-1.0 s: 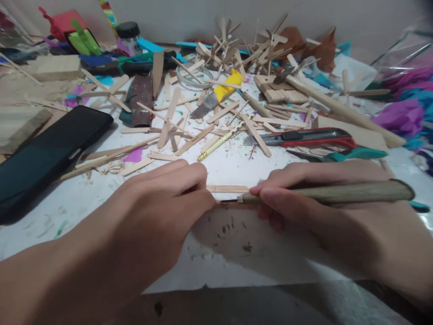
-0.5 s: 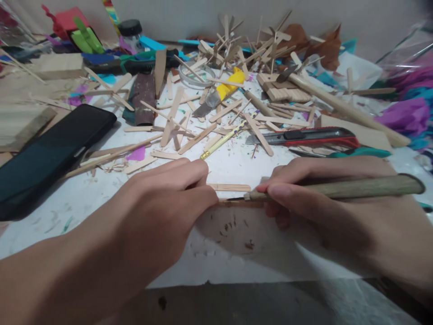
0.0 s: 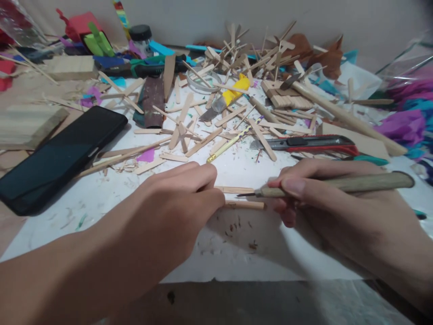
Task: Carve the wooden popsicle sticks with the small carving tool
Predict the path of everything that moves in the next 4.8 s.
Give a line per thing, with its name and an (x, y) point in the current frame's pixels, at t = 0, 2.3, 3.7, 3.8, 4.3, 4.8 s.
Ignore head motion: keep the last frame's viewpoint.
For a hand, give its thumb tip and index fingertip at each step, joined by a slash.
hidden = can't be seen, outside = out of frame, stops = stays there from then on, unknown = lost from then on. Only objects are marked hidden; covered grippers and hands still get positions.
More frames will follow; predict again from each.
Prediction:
wooden-handled carving tool: (332, 186) hidden (320, 205) (322, 205) (326, 204) (323, 201)

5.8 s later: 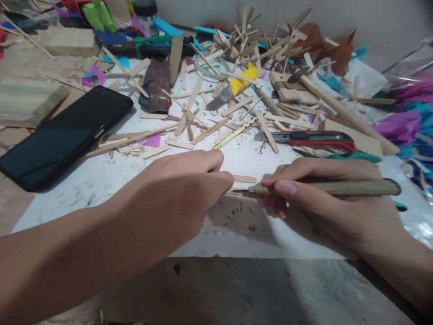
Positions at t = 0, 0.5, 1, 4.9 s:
wooden-handled carving tool: (321, 189) (324, 189) (335, 174) (312, 251)
notched wooden popsicle stick: (234, 192) (234, 193) (239, 191) (252, 194)
left hand: (207, 184)/(210, 205) (205, 187)/(209, 205) (206, 187)/(209, 206) (224, 214)/(222, 230)
right hand: (267, 183)/(273, 198) (268, 181)/(269, 196) (298, 170)/(289, 172) (273, 219)/(254, 228)

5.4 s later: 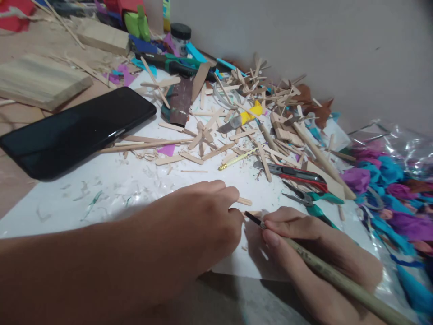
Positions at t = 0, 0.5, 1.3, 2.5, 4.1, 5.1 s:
wooden-handled carving tool: (321, 268) (332, 241) (333, 234) (307, 245) (341, 255) (331, 242)
notched wooden popsicle stick: (252, 215) (245, 220) (246, 229) hidden hidden hidden
left hand: (214, 230)/(213, 245) (211, 230)/(219, 247) (223, 219)/(228, 241) (223, 233)/(223, 244) unknown
right hand: (269, 232)/(267, 235) (258, 217)/(260, 221) (266, 217)/(268, 215) (260, 231)/(257, 242) (271, 231)/(270, 228) (267, 229)/(270, 255)

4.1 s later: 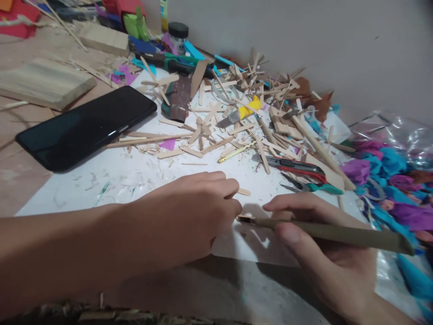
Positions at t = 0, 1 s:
wooden-handled carving tool: (328, 232) (320, 222)
right hand: (266, 215)/(265, 212) (263, 214)/(266, 237)

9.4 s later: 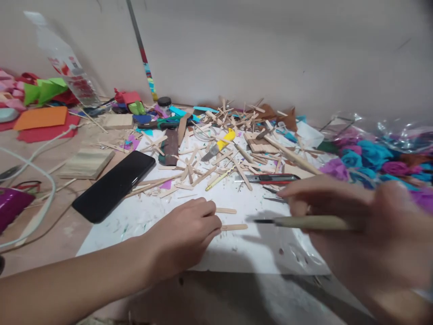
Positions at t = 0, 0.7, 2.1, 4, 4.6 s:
wooden-handled carving tool: (325, 223) (271, 230) (258, 216) (259, 208) (266, 214)
left hand: (217, 226)/(213, 238) (208, 226)/(204, 238) (212, 222)/(207, 236) (210, 224)/(203, 236) (211, 226)/(207, 236)
right hand: (340, 175)/(273, 200) (236, 222)/(237, 226) (226, 222)/(229, 232) (227, 219)/(230, 226) (232, 221)/(233, 226)

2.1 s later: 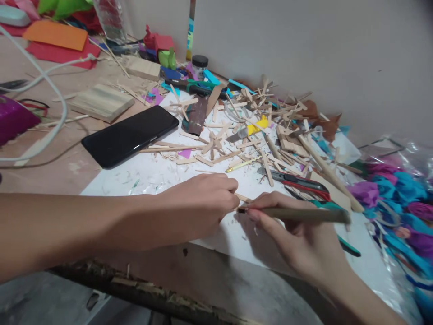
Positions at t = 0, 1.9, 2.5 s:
wooden-handled carving tool: (294, 214) (299, 206) (303, 215)

